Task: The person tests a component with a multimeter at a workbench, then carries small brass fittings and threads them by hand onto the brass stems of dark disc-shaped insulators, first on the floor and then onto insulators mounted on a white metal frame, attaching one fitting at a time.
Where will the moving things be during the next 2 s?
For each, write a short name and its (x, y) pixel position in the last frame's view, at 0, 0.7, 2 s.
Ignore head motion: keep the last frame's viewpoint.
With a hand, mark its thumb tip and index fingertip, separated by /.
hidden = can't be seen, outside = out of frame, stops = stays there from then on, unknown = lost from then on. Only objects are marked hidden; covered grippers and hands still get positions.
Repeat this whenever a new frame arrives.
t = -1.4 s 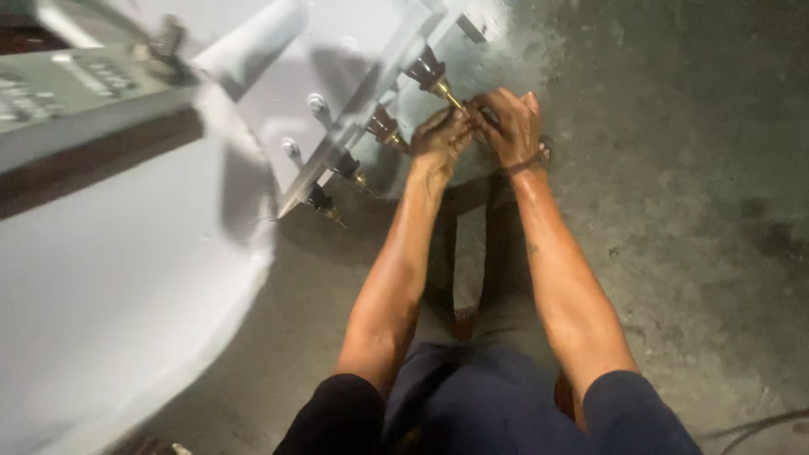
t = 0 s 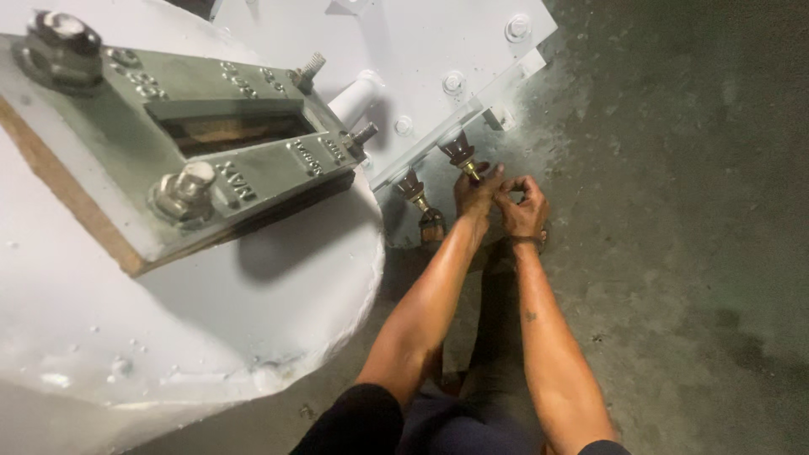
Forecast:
left hand: (504, 154)/(496, 153) (493, 145)/(490, 150) (449, 227)/(444, 228)
right hand: (493, 174)/(507, 174) (599, 312)/(608, 319) outside

